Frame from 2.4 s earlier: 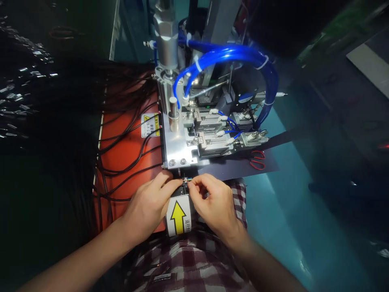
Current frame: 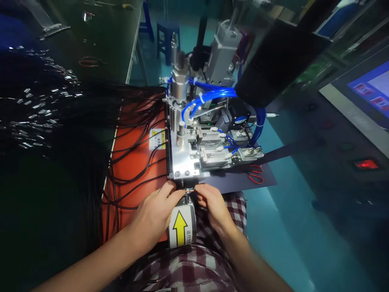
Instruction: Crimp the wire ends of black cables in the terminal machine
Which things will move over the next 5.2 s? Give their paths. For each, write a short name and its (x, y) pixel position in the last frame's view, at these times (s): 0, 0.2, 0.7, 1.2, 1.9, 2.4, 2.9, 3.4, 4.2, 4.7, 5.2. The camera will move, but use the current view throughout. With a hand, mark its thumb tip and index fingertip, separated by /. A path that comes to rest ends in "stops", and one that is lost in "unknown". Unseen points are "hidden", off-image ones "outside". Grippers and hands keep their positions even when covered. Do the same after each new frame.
black cable with stripped wire ends: (185, 191) (185, 190) (182, 191) (182, 191) (185, 190) (172, 187) (158, 185) (144, 182) stops
black cable with stripped wire ends: hidden hidden hidden hidden hidden hidden hidden hidden (197, 211) (195, 209) (193, 204)
left hand: (175, 199)/(186, 193) (174, 199)/(184, 193) (162, 201)/(178, 192) (166, 198)/(179, 193) (176, 201)/(187, 191) (155, 222)/(159, 196) (145, 204)/(153, 184) unknown
right hand: (194, 185)/(196, 194) (194, 185)/(194, 191) (191, 184)/(193, 191) (193, 184)/(193, 191) (193, 183)/(193, 191) (193, 184)/(192, 192) (209, 189)/(203, 195) (219, 188)/(214, 194) (204, 205)/(202, 214) (205, 207)/(204, 210) (196, 209)/(197, 215)

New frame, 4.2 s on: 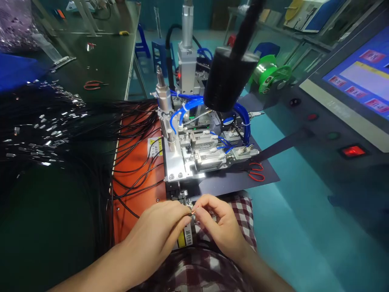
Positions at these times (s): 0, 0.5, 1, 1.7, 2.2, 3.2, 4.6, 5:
black cable with stripped wire ends: (191, 212) (189, 209) (187, 205) (186, 207) (186, 208) (184, 207) stops
left hand: (187, 220)/(190, 222) (191, 214)/(188, 226) (188, 208)/(194, 204) (184, 209)/(185, 211) (188, 208)/(189, 209) (186, 206)/(185, 210) (183, 203)/(180, 211) (184, 206)/(179, 213)
right hand: (198, 205)/(196, 214) (197, 206)/(198, 210) (190, 209)/(193, 216) (188, 211)/(191, 220) (189, 210)/(190, 217) (187, 204)/(190, 212) (185, 206)/(186, 209) (185, 204)/(186, 209)

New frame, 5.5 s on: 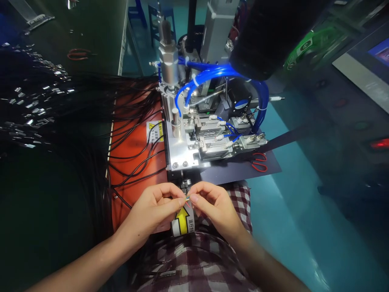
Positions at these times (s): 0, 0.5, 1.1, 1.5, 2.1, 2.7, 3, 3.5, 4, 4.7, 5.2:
black cable with stripped wire ends: (187, 199) (187, 199) (188, 204) (187, 200) (186, 198) (185, 198) (187, 198) (186, 198) (188, 184) stops
left hand: (189, 196)/(184, 203) (189, 198)/(184, 204) (191, 205)/(187, 208) (191, 199)/(184, 205) (189, 196)/(183, 202) (189, 196)/(183, 203) (191, 198)/(186, 201) (187, 193)/(182, 201) (179, 190)/(188, 186) (179, 192)/(188, 181) (177, 192)/(188, 181)
right hand: (189, 196)/(190, 200) (190, 197)/(189, 201) (191, 199)/(191, 204) (191, 200)/(191, 202) (187, 200)/(191, 202) (190, 197)/(188, 199) (190, 196)/(192, 204) (192, 197)/(195, 206) (195, 180)/(197, 187) stops

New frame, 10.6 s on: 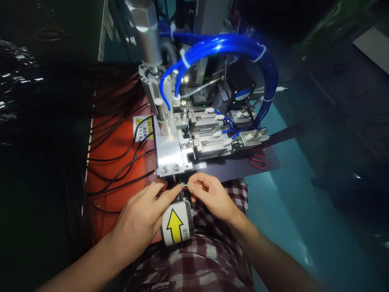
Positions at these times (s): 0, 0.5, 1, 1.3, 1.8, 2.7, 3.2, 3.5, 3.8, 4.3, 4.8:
black cable with stripped wire ends: (183, 186) (183, 186) (182, 187) (179, 188) (180, 187) (177, 189) stops
left hand: (166, 199)/(181, 186) (164, 199)/(180, 186) (166, 199)/(180, 187) (168, 198)/(180, 188) (167, 198)/(179, 188) (166, 198)/(178, 190) (168, 198)/(179, 190) (168, 198)/(179, 189) (163, 202)/(174, 190) stops

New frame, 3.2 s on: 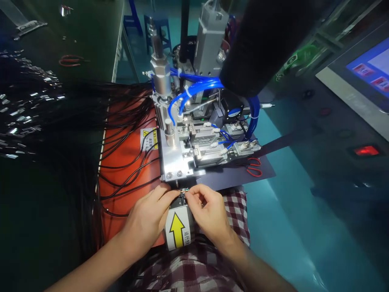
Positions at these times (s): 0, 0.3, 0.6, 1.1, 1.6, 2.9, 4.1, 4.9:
black cable with stripped wire ends: (182, 192) (182, 191) (180, 190) (180, 191) (180, 191) (184, 191) (135, 182) (135, 182)
black cable with stripped wire ends: hidden hidden hidden hidden hidden hidden (104, 252) (172, 218)
left hand: (173, 200)/(182, 193) (172, 200)/(182, 192) (168, 204)/(178, 193) (166, 203)/(177, 194) (167, 203)/(178, 195) (171, 202)/(182, 192) (113, 213)/(140, 205) (144, 234)/(159, 218)
right hand: (187, 194)/(188, 200) (189, 190)/(192, 196) (189, 185)/(190, 195) (188, 184)/(189, 193) (187, 183)/(189, 194) (188, 184)/(188, 194) (209, 192)/(206, 201) (196, 220)/(194, 209)

